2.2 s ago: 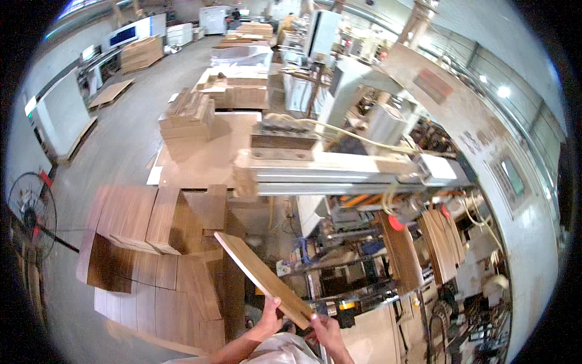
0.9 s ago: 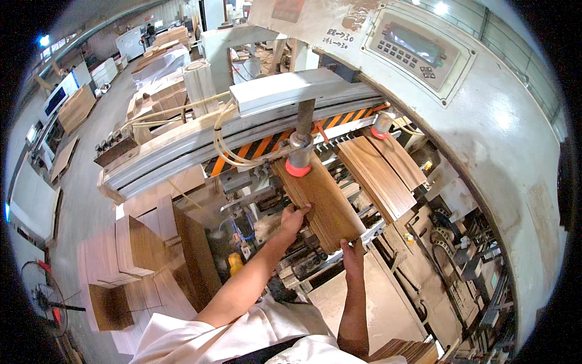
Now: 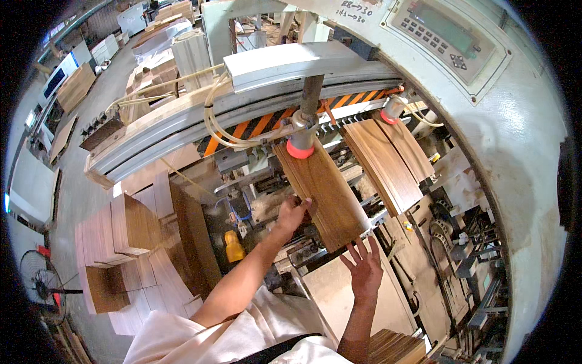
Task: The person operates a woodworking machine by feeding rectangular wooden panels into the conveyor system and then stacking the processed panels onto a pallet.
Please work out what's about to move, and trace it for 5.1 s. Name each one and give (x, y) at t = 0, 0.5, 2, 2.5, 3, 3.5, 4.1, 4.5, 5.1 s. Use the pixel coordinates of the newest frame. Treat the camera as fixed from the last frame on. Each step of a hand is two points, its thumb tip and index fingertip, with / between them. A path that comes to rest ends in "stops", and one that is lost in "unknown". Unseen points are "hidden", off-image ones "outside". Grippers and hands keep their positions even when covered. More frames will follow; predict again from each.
left hand: (308, 198)/(304, 203) (305, 192)/(302, 194) (315, 232)/(303, 225) (313, 230)/(302, 224) (315, 230)/(304, 223) (313, 229)/(303, 220) (311, 228)/(301, 223) (318, 205)/(305, 207) (322, 212)/(312, 214)
right hand: (373, 252)/(370, 236) (370, 246)/(365, 230) (365, 213)/(368, 211) (365, 210)/(368, 208) (366, 209)/(368, 208) (365, 212)/(366, 211) (364, 212)/(366, 210) (364, 212)/(366, 211) (383, 224)/(364, 215)

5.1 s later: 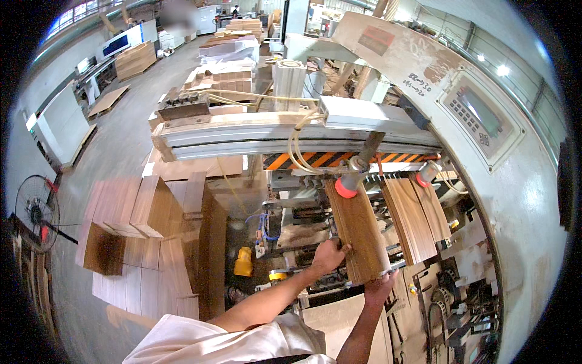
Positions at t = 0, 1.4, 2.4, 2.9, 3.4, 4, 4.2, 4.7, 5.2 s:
brown wood-grain panel: hidden (426, 267) (408, 214) (411, 219) stops
brown wood-grain panel: hidden hidden hidden (167, 262) (171, 259) (178, 268) (185, 268) (195, 239) (331, 263)
left hand: (350, 246)/(340, 247) (349, 245)/(341, 244) (341, 252)/(335, 248) (232, 266)/(225, 269) (200, 285)/(175, 280) (200, 290)/(177, 286) (202, 287)/(194, 288) (221, 294)/(234, 275) (293, 279)/(292, 245)
right hand: (398, 271)/(383, 260) (451, 305)/(444, 297) (426, 246)/(424, 243) (289, 300)/(297, 292) (290, 328)/(299, 323) (300, 353)/(304, 353) (268, 338)/(274, 330) (252, 290)/(268, 284) (364, 312)/(366, 301)

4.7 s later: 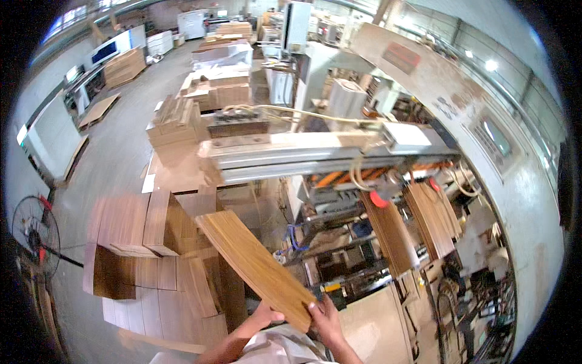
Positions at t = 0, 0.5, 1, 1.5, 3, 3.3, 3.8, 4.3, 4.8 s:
brown wood-grain panel: (259, 267) (396, 268) (405, 242) (404, 236) (406, 228) (406, 230) (399, 232) (391, 231) (385, 235)
left hand: (283, 314)/(287, 293) (351, 287)/(342, 256) (387, 240)/(375, 233) (382, 235)/(376, 237) (378, 229)/(371, 233) (377, 232)/(371, 234) (376, 254)/(367, 253) (377, 259)/(367, 259) (380, 256)/(370, 256)
right hand: (311, 305)/(319, 296) (408, 305)/(406, 296) (410, 276)/(412, 270) (403, 278)/(409, 272) (414, 281)/(414, 266) (414, 279)/(412, 267) (409, 261)/(410, 258) (414, 257)/(415, 255) (418, 253)/(416, 254)

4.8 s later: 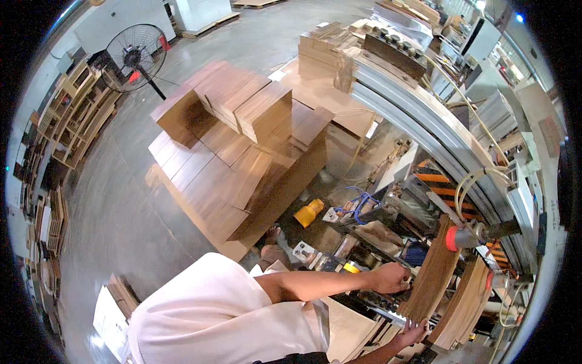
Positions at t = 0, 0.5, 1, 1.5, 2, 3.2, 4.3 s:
brown wood-grain panel: hidden hidden hidden hidden hidden (401, 332) (459, 307)
left hand: (408, 287)/(401, 279) (407, 287)/(402, 279) (405, 287)/(401, 280) (405, 286)/(401, 278) (422, 283)/(412, 275) (419, 277)/(408, 273) (364, 285)/(371, 271)
right hand: (428, 320)/(425, 319) (426, 321)/(425, 320) (423, 321)/(422, 319) (422, 319)/(420, 317) (420, 324)/(416, 312) outside/(389, 362) (440, 344)/(441, 341)

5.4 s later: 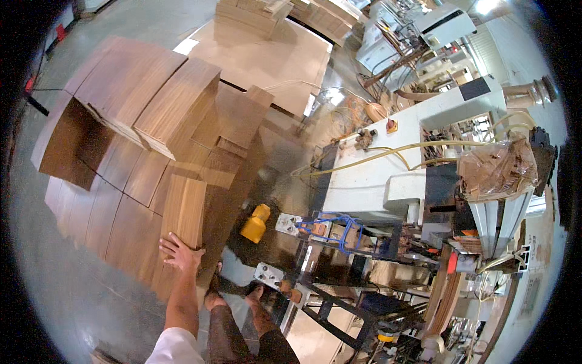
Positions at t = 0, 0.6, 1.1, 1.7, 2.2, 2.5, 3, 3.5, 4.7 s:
brown wood-grain panel: (183, 217) (199, 254) outside (464, 357) (461, 321) (466, 320) (470, 314) stops
left hand: (202, 252)/(168, 233) (210, 257)/(195, 249) (306, 360)/(314, 335) (411, 323)/(406, 304) (428, 300)/(420, 293) (426, 295)/(415, 289) (423, 284)/(409, 281) (425, 288)/(412, 281) (435, 292)/(423, 289)
right hand: (326, 350)/(326, 342) (299, 363)/(295, 354) (352, 344)/(334, 334) outside/(405, 357) (414, 327)/(411, 323) (417, 332)/(416, 327) (420, 335)/(423, 328) (423, 337)/(420, 331) (426, 340)/(422, 329)

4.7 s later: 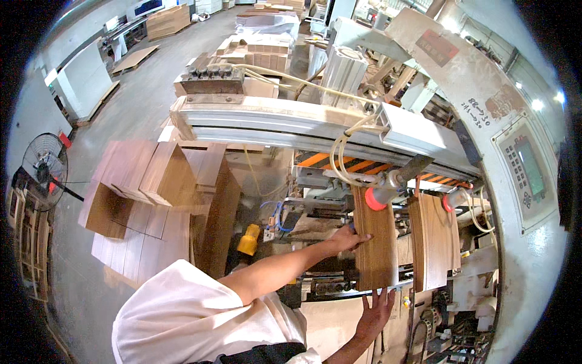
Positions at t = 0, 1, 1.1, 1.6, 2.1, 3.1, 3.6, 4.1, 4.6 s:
left hand: (372, 237)/(364, 239) (363, 269)/(356, 251) (362, 269)/(355, 250) (361, 268)/(354, 243) (361, 271)/(355, 243) (357, 270)/(353, 241) (356, 267)/(352, 242) (367, 254)/(358, 250) (367, 257)/(357, 256)
right hand: (388, 299)/(393, 289) (398, 276)/(403, 274) (398, 275)/(403, 273) (398, 273)/(401, 271) (398, 276)/(400, 275) (388, 276)/(391, 277) (387, 274)/(391, 276) (400, 288)/(389, 278) (405, 296)/(398, 285)

